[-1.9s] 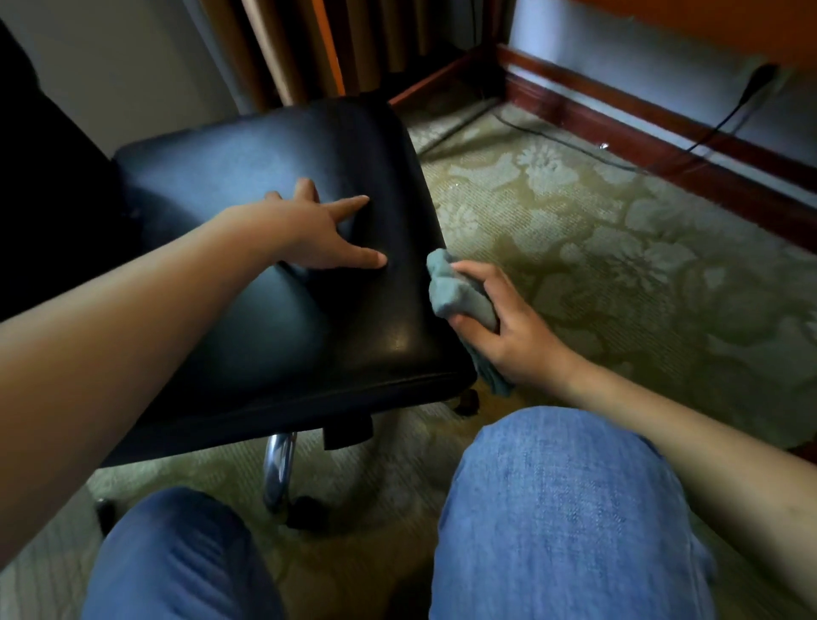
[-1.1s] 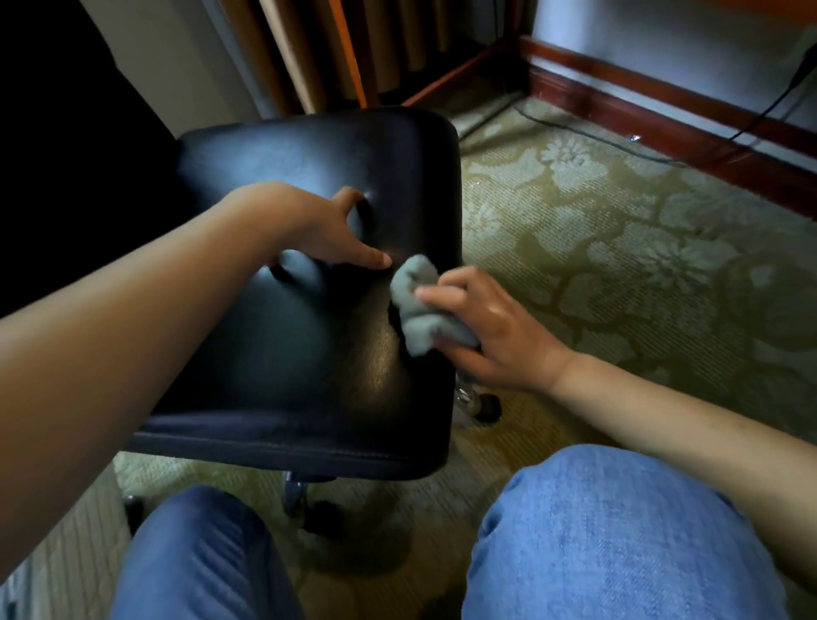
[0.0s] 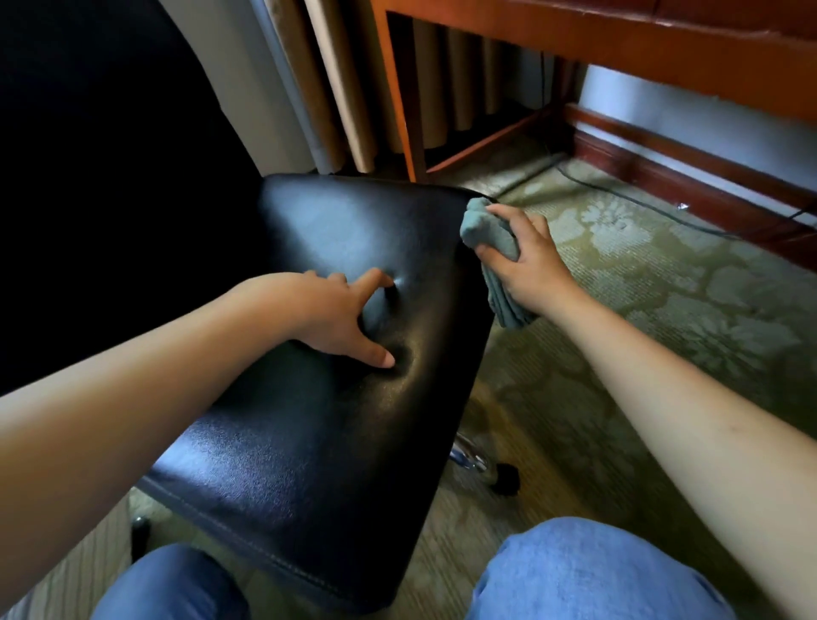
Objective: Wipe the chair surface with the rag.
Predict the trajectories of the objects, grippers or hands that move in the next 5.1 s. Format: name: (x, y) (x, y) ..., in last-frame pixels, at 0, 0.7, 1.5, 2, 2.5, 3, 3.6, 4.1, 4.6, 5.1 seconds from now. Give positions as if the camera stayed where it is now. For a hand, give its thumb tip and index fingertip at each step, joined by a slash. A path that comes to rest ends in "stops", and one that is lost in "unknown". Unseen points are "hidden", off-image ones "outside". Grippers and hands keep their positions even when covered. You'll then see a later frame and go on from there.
blue-green rag: (494, 249) (456, 326) (537, 272) (520, 344) (465, 267) (416, 394) (433, 255) (456, 217) (491, 287) (507, 276)
black leather swivel chair: (268, 345) (274, 356) (264, 302) (282, 267) (291, 260) (294, 250) (292, 248) (279, 252) (306, 303) (297, 331)
left hand: (396, 365)/(387, 280) (378, 388)/(386, 269) (311, 437)/(360, 323) (435, 264)/(412, 221) (383, 283)/(376, 248) (383, 292)/(386, 259) (402, 278)/(385, 255) (406, 258)/(378, 238) (396, 227)/(355, 203) (452, 306)/(433, 234)
right hand: (478, 247)/(487, 208) (457, 350)/(453, 305) (507, 255)/(505, 236) (514, 349)/(507, 305) (454, 276)/(457, 236) (419, 422)/(407, 371) (430, 276)/(426, 235) (446, 214)/(452, 187) (479, 295)/(477, 266) (494, 277)/(491, 254)

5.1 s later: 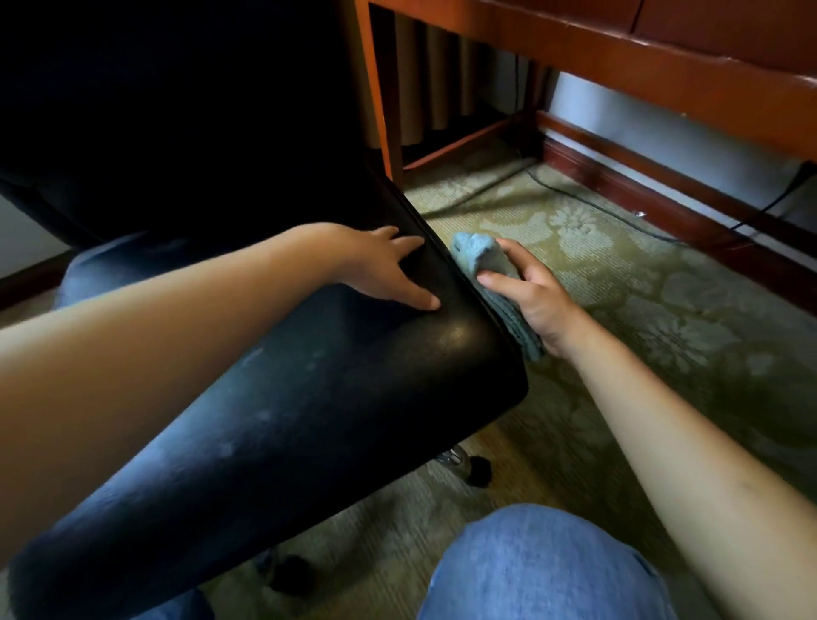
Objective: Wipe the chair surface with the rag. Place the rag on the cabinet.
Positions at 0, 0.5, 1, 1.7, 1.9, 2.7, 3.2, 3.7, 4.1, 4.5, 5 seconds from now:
blue-green rag: (492, 275) (543, 323) (384, 304) (336, 226) (247, 271) (218, 258) (20, 423) outside hidden hidden hidden
black leather swivel chair: (274, 326) (282, 330) (253, 330) (187, 274) stops
left hand: (438, 303)/(418, 231) (446, 278)/(412, 217) (396, 206)/(355, 176) (130, 298)/(121, 282) (72, 323)/(78, 309) (12, 348)/(40, 332) outside outside unknown
right hand: (479, 276)/(476, 253) (528, 304)/(528, 282) (384, 327)/(373, 277) (335, 227)/(325, 198) (246, 274)/(224, 248) (210, 254)/(201, 227) outside outside unknown

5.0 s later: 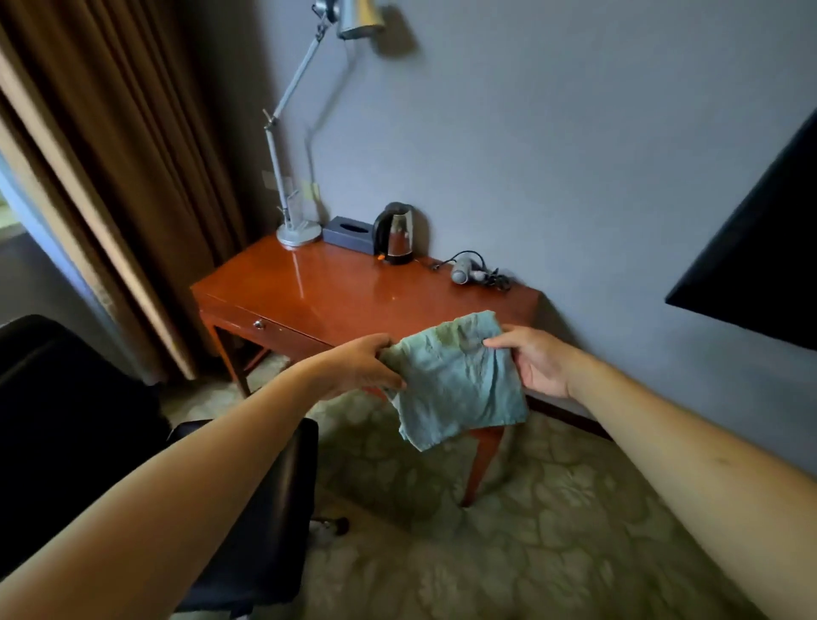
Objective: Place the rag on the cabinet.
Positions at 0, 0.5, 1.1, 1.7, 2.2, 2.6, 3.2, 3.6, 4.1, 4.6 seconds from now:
blue-green rag: (456, 380) (727, 397) outside outside outside outside outside outside outside outside
left hand: (402, 393)/(403, 366) (671, 380)/(673, 366) outside outside outside outside outside outside outside outside
right hand: (488, 348)/(468, 342) (792, 394)/(782, 392) outside outside outside unknown

